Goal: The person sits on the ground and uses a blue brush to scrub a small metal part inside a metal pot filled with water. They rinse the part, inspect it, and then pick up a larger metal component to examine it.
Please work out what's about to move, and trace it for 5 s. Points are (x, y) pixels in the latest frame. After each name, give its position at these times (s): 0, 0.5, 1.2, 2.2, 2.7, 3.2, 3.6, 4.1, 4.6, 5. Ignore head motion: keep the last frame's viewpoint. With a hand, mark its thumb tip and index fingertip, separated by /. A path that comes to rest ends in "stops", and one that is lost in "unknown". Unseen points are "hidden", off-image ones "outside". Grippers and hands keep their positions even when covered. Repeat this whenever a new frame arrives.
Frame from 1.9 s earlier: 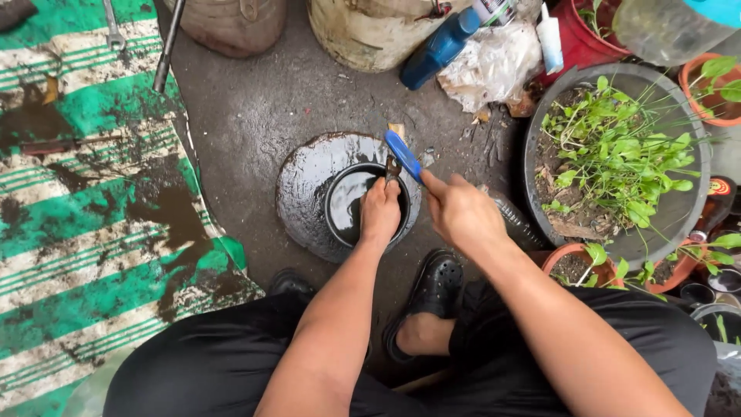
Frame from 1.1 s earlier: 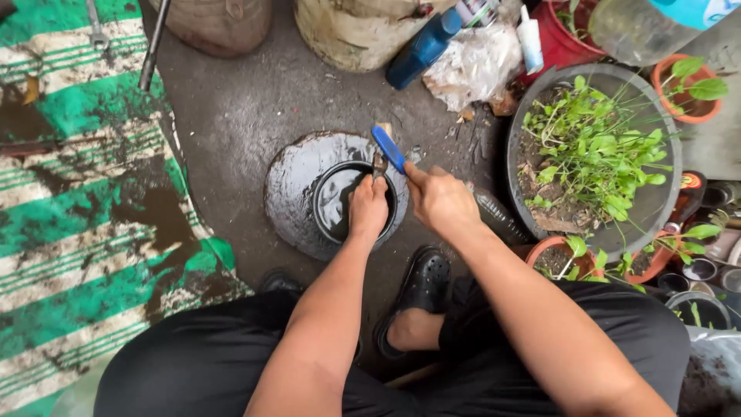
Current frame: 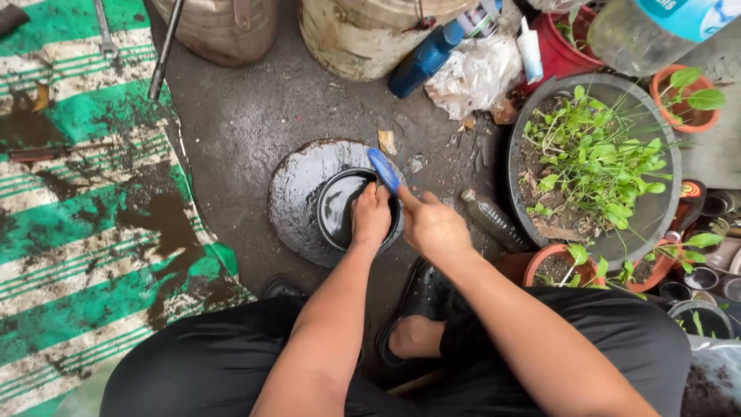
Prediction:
blue wire brush: (398, 190) (390, 180) (411, 195) (403, 188) (404, 168) (436, 230) (367, 211) (359, 223) (469, 229) (469, 196)
left hand: (376, 188)/(384, 197) (378, 188)/(385, 197) (384, 186)/(389, 195) (381, 186)/(388, 197) (382, 187)/(387, 197) (355, 198)/(347, 200) (336, 193)/(334, 197) (321, 204)/(318, 205) (354, 211)/(355, 215) (382, 192)/(375, 178)
right hand: (407, 213)/(400, 191) (399, 199)/(390, 178) (425, 216)/(415, 193) (407, 205)/(403, 185) (407, 183)/(405, 172) (443, 243)/(440, 236) (371, 219)/(371, 211) (348, 216)/(356, 208) (467, 231)/(454, 212) (471, 202)/(465, 179)

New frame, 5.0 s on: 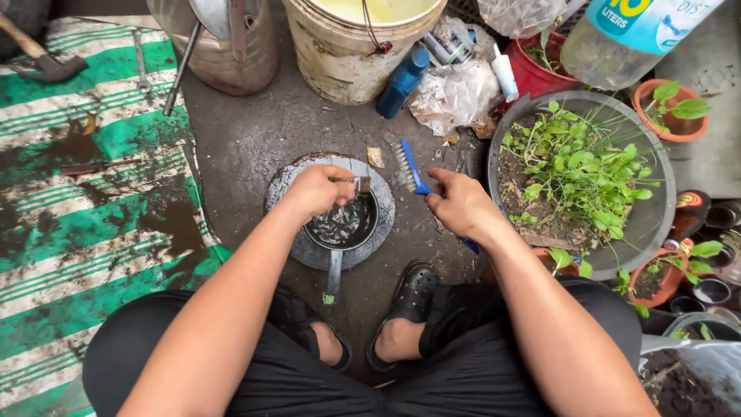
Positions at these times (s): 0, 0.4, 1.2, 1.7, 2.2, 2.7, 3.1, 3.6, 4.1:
blue wire brush: (431, 195) (419, 179) (422, 166) (420, 164) (422, 155) (424, 152) (412, 188) (391, 203) (374, 182)
small rusty metal lever part: (353, 183) (368, 178) (377, 170) (383, 169) (385, 180) (387, 179) (351, 192) (368, 186) hidden
left hand: (350, 190)/(347, 180) (356, 186)/(365, 173) (364, 166)/(379, 159) (387, 191)/(375, 154) (374, 196)/(378, 182) (383, 184)/(384, 183) (354, 197)/(359, 203) (366, 185)/(369, 193) (360, 182)/(369, 195)
right hand: (431, 199)/(428, 179) (403, 172)/(394, 168) (405, 172)/(397, 157) (404, 168)/(400, 158) (403, 167)/(403, 155) (404, 163)/(405, 152) (403, 195)/(407, 178) (397, 222)/(395, 198) (378, 200)/(378, 182)

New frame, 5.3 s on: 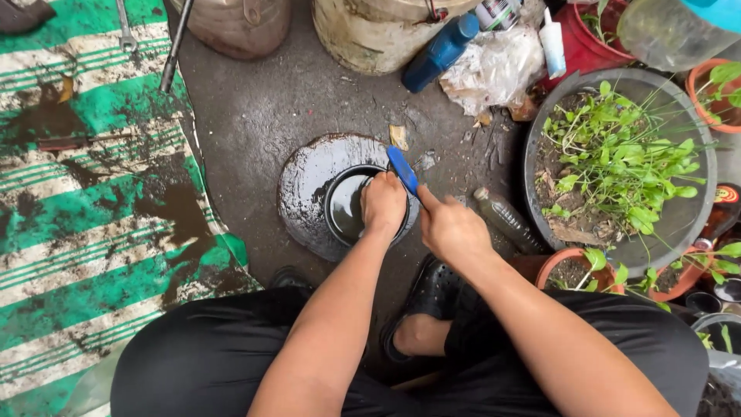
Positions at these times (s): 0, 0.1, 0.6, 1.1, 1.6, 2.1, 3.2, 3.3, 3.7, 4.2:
blue wire brush: (419, 193) (405, 171) (416, 174) (422, 181) (427, 200) (418, 191) (423, 183) (446, 193) (429, 170) (426, 190)
right hand: (425, 214)/(419, 192) (411, 191)/(405, 169) (419, 191)/(417, 169) (427, 203)/(424, 182) (438, 219)/(429, 198) (433, 215)/(418, 188) (435, 201)/(422, 177) (455, 213)/(445, 191) (434, 189)/(428, 165) (437, 206)/(429, 188)

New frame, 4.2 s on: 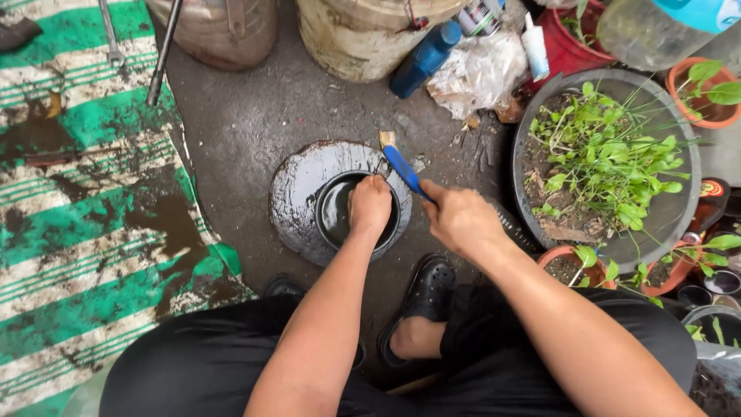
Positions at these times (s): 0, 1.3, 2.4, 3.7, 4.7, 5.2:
blue wire brush: (419, 190) (379, 221) (385, 241) stops
small rusty metal lever part: (381, 173) hidden (414, 162) (411, 161) (423, 178) (408, 173)
left hand: (376, 175)/(383, 187) (325, 199)/(325, 209) (371, 157)/(375, 134) (369, 142)/(373, 130) (424, 175)/(423, 177) (420, 184)/(417, 176)
right hand: (431, 206)/(422, 188) (387, 237)/(388, 227) (449, 173)/(439, 148) (451, 188)/(432, 154) (430, 190)/(428, 162) (425, 170)/(420, 161)

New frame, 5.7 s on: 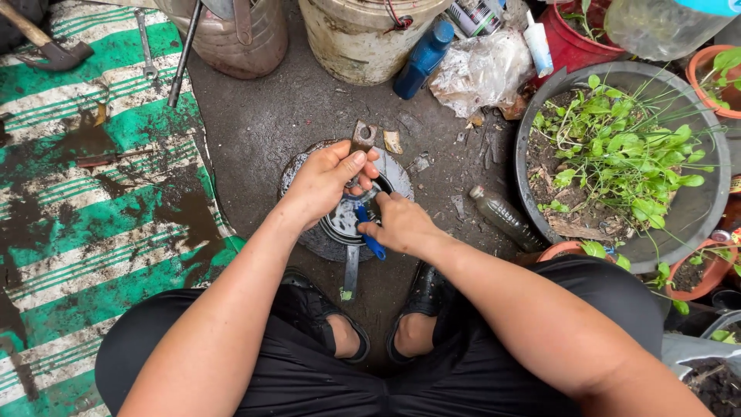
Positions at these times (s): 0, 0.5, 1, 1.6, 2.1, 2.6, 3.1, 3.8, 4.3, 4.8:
blue wire brush: (368, 229) (390, 214) (426, 206) (400, 176) (409, 182) (407, 200) (392, 191) (400, 186) (415, 196) (406, 199)
small rusty metal lever part: (361, 148) (345, 166) (380, 178) (384, 179) stops
left hand: (364, 152)/(375, 165) (341, 171)/(351, 173) (377, 180)/(385, 189) (379, 181)/(391, 189) (379, 185)/(390, 193) (380, 185)/(390, 193) stops
right hand: (361, 226)/(380, 205) (400, 229)/(398, 209) (439, 218)/(434, 199) (413, 193)/(409, 177) (427, 199)/(422, 183) (426, 222)/(420, 202) (408, 217)/(403, 197) (423, 213)/(412, 192) (437, 227)/(425, 200) (429, 226)/(416, 200)

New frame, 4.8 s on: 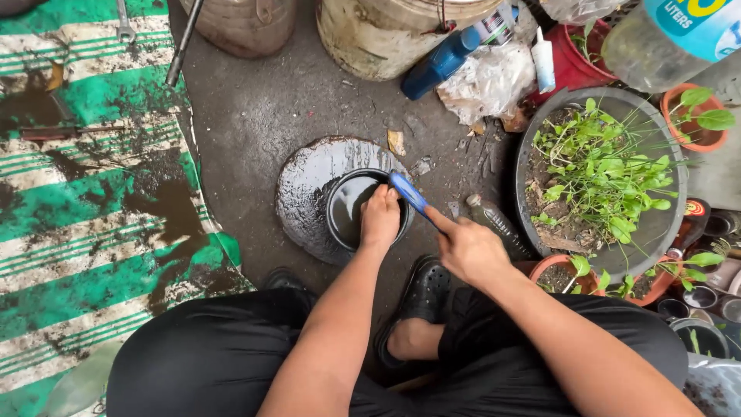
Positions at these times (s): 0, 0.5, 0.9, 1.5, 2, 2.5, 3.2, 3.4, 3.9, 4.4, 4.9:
blue wire brush: (426, 210) (417, 191) (415, 196) (410, 183) (407, 179) (431, 201) (410, 177) (447, 200) (445, 196) (420, 198) (408, 177)
right hand: (442, 237)/(428, 208) (429, 218)/(416, 191) (425, 220)/(414, 193) (420, 206)/(411, 182) (419, 201)/(405, 174) (442, 220)/(430, 197) (421, 203)/(411, 180) (455, 218)/(446, 195) (452, 214)/(442, 193) (429, 208)/(420, 195) (410, 185)/(406, 179)

